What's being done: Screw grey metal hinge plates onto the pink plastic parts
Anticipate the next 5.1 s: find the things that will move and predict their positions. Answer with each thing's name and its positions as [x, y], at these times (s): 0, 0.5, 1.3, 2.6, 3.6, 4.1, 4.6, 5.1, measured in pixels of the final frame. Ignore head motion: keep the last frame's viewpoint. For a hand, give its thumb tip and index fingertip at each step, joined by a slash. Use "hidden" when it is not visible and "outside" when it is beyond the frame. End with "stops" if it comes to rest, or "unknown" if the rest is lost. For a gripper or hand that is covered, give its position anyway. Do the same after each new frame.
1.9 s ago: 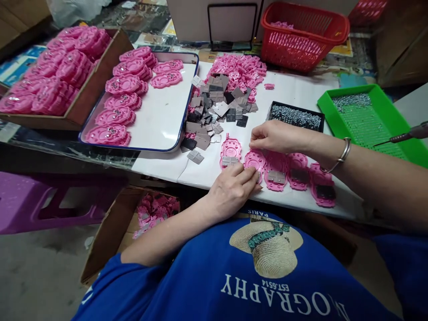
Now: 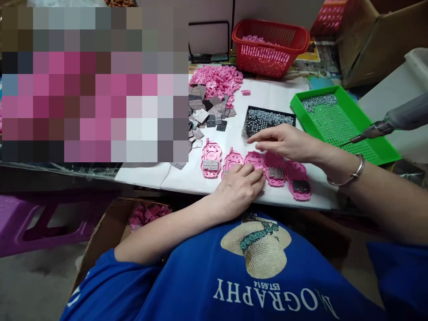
left hand: [263, 188]/[263, 180] [258, 191]/[261, 183] [256, 191]/[261, 183] [278, 187]/[283, 176] [271, 191]/[280, 181] stops
right hand: [254, 146]/[248, 147] [250, 151]/[250, 154] [243, 153]/[250, 154] [283, 134]/[281, 133] [271, 149]/[273, 152] [264, 148]/[266, 152] [261, 150]/[269, 154] [265, 144]/[274, 149]

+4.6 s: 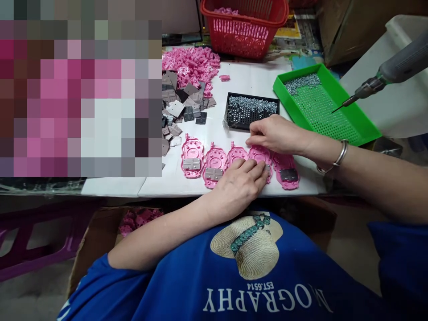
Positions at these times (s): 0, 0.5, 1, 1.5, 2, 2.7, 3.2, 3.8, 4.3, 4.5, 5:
left hand: [260, 183]/[268, 172] [258, 183]/[267, 172] [270, 187]/[276, 177] [288, 199]/[292, 183] [287, 201]/[292, 184] [284, 203]/[294, 184] [284, 203]/[293, 183] [284, 202]/[291, 184] [287, 202]/[291, 185] [289, 205]/[296, 187] [192, 65]/[197, 70]
right hand: [247, 141]/[255, 145] [249, 134]/[259, 139] [277, 159]/[274, 158] [278, 158]/[269, 154] [276, 157]/[272, 156] [284, 143]/[273, 140] [276, 146]/[276, 151] [270, 146]/[273, 149] [274, 137]/[280, 143] [276, 135]/[277, 142] [222, 74]/[221, 74]

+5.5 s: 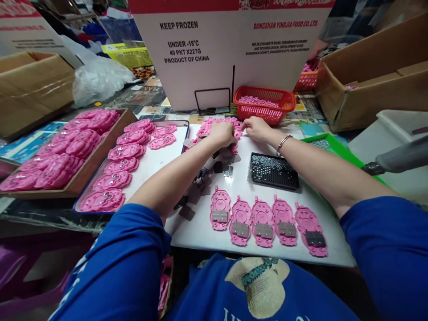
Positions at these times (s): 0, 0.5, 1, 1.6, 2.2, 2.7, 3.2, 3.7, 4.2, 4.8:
small pink plastic clip: hidden hidden hidden hidden [254, 127] [255, 140] [298, 212] [307, 216] [314, 220] [316, 223]
handful of small pink plastic clips: hidden hidden hidden [239, 131] [242, 128] [240, 139] [283, 216] hidden hidden hidden
left hand: [236, 140]/[232, 137] [236, 141]/[234, 138] [226, 124]/[231, 118] [234, 136]/[239, 132] [242, 126]/[240, 127] [243, 134]/[243, 136] [299, 221]/[291, 212] [308, 219]/[292, 216] [320, 229]/[308, 221] [326, 230]/[308, 233]
right hand: [239, 134]/[241, 129] [243, 135]/[246, 131] [236, 136]/[235, 131] [238, 138]/[240, 137] [253, 126]/[254, 128] [252, 140]/[257, 141] [296, 212]/[287, 205] [323, 225]/[314, 213] [318, 218]/[313, 220] [320, 227]/[309, 213]

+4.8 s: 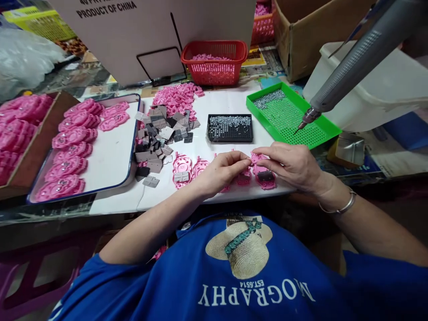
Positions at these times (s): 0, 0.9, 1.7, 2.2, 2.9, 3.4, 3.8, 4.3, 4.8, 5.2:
handful of small pink plastic clips: hidden hidden hidden hidden [247, 162] [243, 157] [244, 157] [243, 157] [243, 160] [242, 153]
left hand: [258, 160]/[249, 170] [255, 183]/[263, 175] [254, 185]/[262, 178] [254, 183]/[261, 178] [243, 152]/[245, 148] [245, 160]/[241, 166] [243, 159]/[240, 164] [238, 158]/[234, 167] [240, 160]/[238, 168] [241, 152]/[239, 164]
right hand: [259, 162]/[253, 154] [259, 157]/[258, 154] [259, 157]/[262, 159] [259, 156]/[259, 153] [242, 166]/[243, 157] [245, 153]/[247, 150] [236, 167]/[241, 153] [246, 157]/[238, 148] [244, 158]/[241, 152] [239, 159]/[241, 148]

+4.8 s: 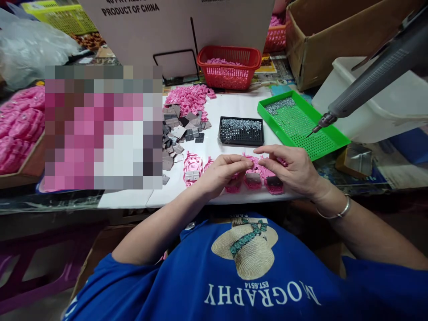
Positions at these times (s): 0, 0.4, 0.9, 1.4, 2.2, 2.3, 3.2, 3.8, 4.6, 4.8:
handful of small pink plastic clips: [258, 162] [257, 156] [269, 160] [260, 163] [263, 163] hidden hidden hidden hidden hidden
left hand: [257, 163]/[252, 170] [258, 154]/[254, 167] [259, 180]/[257, 176] [252, 161]/[247, 169] [249, 176]/[249, 166] [248, 182]/[252, 171] [245, 183]/[249, 179] stops
right hand: [259, 160]/[255, 155] [254, 161]/[256, 151] [258, 159]/[255, 153] [259, 167]/[252, 160] [260, 162]/[257, 160] [257, 160]/[255, 158] [251, 158]/[255, 162] stops

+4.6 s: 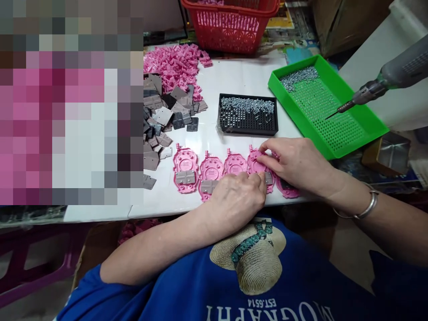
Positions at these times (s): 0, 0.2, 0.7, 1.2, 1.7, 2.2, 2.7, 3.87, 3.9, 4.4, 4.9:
left hand: [252, 185]/[255, 181] [252, 185]/[256, 179] [251, 192]/[257, 182] [252, 187]/[258, 181] [251, 189]/[257, 180] [252, 186]/[257, 179] [252, 187]/[257, 180] [258, 174]/[254, 168] [257, 173]/[252, 167] [250, 166]/[243, 166] [253, 174]/[253, 176]
right hand: [258, 155]/[263, 155] [259, 154]/[264, 156] [258, 153]/[263, 155] [257, 154]/[262, 157] [257, 156]/[257, 152] [261, 154]/[263, 153] [267, 154]/[265, 157] [264, 139]/[234, 151] [267, 136]/[236, 149] [256, 171]/[248, 155] [253, 170]/[244, 159]

